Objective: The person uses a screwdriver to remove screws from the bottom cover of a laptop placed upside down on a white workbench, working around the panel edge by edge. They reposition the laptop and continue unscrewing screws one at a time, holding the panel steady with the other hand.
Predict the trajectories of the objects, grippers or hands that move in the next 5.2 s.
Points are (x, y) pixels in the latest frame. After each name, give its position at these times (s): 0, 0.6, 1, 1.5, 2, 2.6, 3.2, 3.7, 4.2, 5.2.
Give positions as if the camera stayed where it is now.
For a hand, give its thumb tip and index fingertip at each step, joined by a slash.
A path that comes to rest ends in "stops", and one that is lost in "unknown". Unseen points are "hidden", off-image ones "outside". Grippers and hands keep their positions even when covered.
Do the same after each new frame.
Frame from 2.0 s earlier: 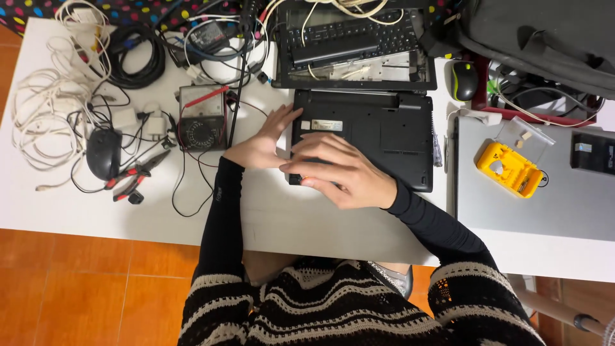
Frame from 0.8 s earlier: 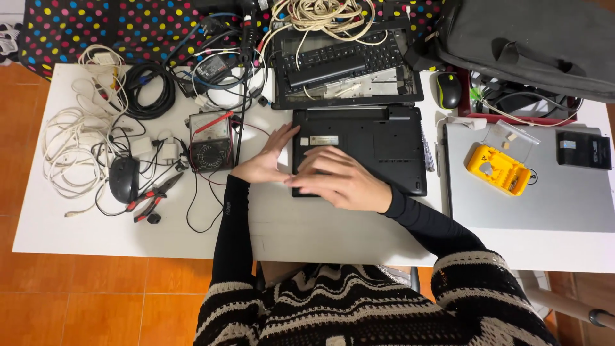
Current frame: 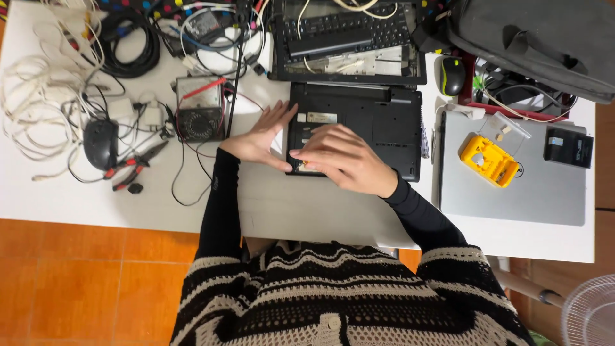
yellow and red screwdriver: (305, 163) (295, 160) (294, 160) (291, 160) (292, 160) (294, 155) (324, 135) (463, 94) (432, 107) (414, 122)
left hand: (289, 173)/(294, 107) (283, 178)/(285, 114) (283, 178)/(284, 113) (284, 178)/(283, 113) (283, 178)/(283, 114) (281, 177)/(277, 112) (278, 170)/(277, 108) (287, 124)/(279, 90) (287, 123)/(281, 91) (286, 132)/(283, 94)
right hand: (308, 172)/(294, 153) (298, 166)/(291, 151) (297, 164)/(289, 149) (291, 166)/(283, 152) (290, 165)/(287, 150) (293, 163)/(288, 142) (330, 134)/(332, 103) (492, 93)/(497, 88) (516, 119)/(530, 121) (470, 135)/(461, 140)

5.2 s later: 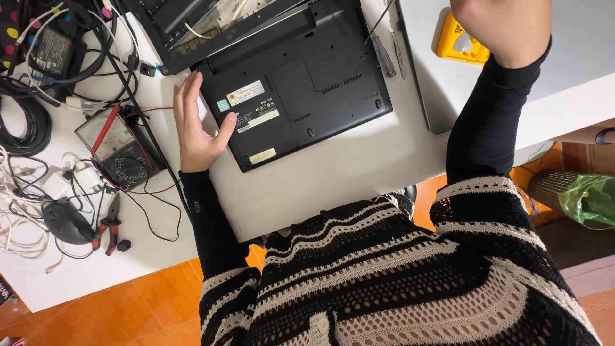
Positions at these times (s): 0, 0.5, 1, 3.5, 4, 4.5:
left hand: (233, 114)/(199, 75) (233, 115)/(199, 77) (233, 114)/(171, 73) (240, 128)/(185, 76) stops

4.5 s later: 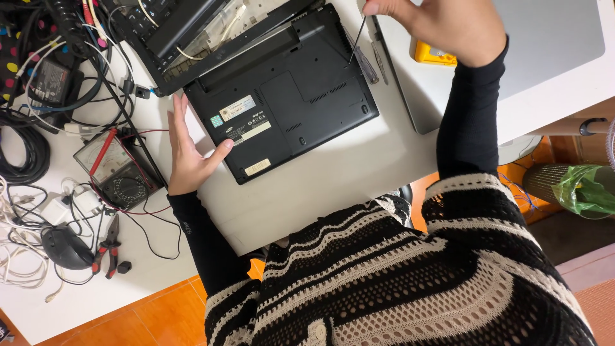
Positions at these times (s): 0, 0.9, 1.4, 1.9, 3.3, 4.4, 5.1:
yellow and red screwdriver: hidden (390, 35) (400, 32) (405, 22) (403, 18) (320, 54) (311, 65)
left hand: (232, 141)/(175, 94) (236, 138)/(183, 93) (236, 139)/(185, 92) (236, 138)/(183, 90) (234, 137)/(181, 89) (250, 117)/(236, 101) (252, 114)/(247, 107)

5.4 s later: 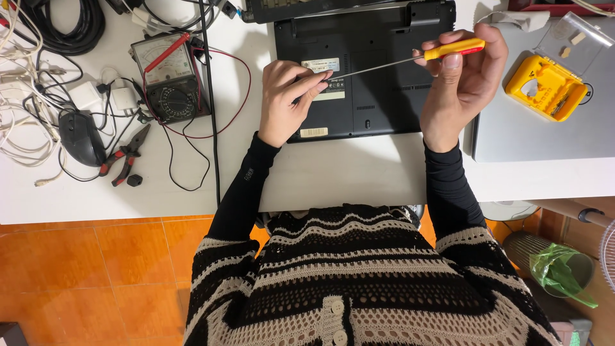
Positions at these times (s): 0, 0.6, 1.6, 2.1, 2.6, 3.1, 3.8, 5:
yellow and red screwdriver: (417, 59) (408, 52) (347, 45) (382, 81) (377, 106) (371, 119) (372, 125) (376, 125)
left hand: (326, 87)/(329, 72) (324, 75)/(326, 63) (312, 77)/(307, 69) (346, 115)/(343, 108) (344, 128)/(342, 124) stops
right hand: (451, 56)/(477, 26) (445, 58)/(476, 22) (365, 50)/(367, 34) (374, 87)/(392, 57) (366, 120)/(385, 90) (360, 131)/(378, 103) (362, 142)/(376, 116) (385, 114)/(377, 113)

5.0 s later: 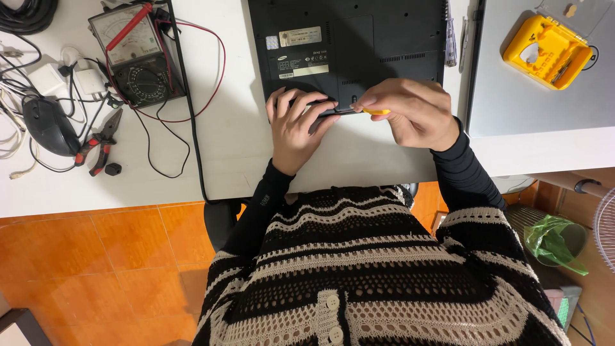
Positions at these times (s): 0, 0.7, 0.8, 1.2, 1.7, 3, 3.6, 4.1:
yellow and red screwdriver: (368, 111) (367, 102) (374, 97) (392, 88) (379, 93) (397, 84) (436, 62) (431, 63)
left hand: (338, 117)/(329, 105) (337, 115)/(330, 104) (339, 116)/(331, 103) (339, 114)/(330, 104) (338, 113)/(330, 106) (333, 112)/(325, 109) (332, 112)/(318, 109) (318, 116)/(317, 111)
right hand: (377, 98)/(368, 98) (367, 108)/(373, 92) (376, 109)/(386, 86) (399, 89)/(423, 59) (384, 97)/(395, 71) (408, 85)/(414, 59) (471, 54)/(501, 16) (462, 56)/(488, 19)

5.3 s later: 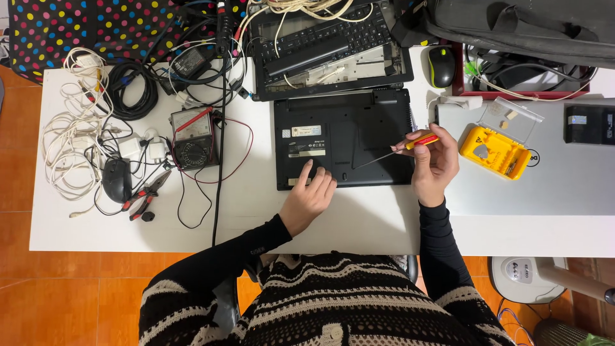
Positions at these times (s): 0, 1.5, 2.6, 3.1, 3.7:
yellow and red screwdriver: (402, 149) (407, 148) (407, 147) (423, 147) (348, 183)
left hand: (325, 185)/(324, 182) (330, 184)/(328, 182) (326, 183)/(327, 177) (325, 170)/(319, 164) (275, 133)/(272, 131)
right hand: (419, 145)/(429, 125) (424, 144)/(436, 123) (425, 142)/(437, 121) (411, 145)/(427, 125) (343, 182)/(346, 178)

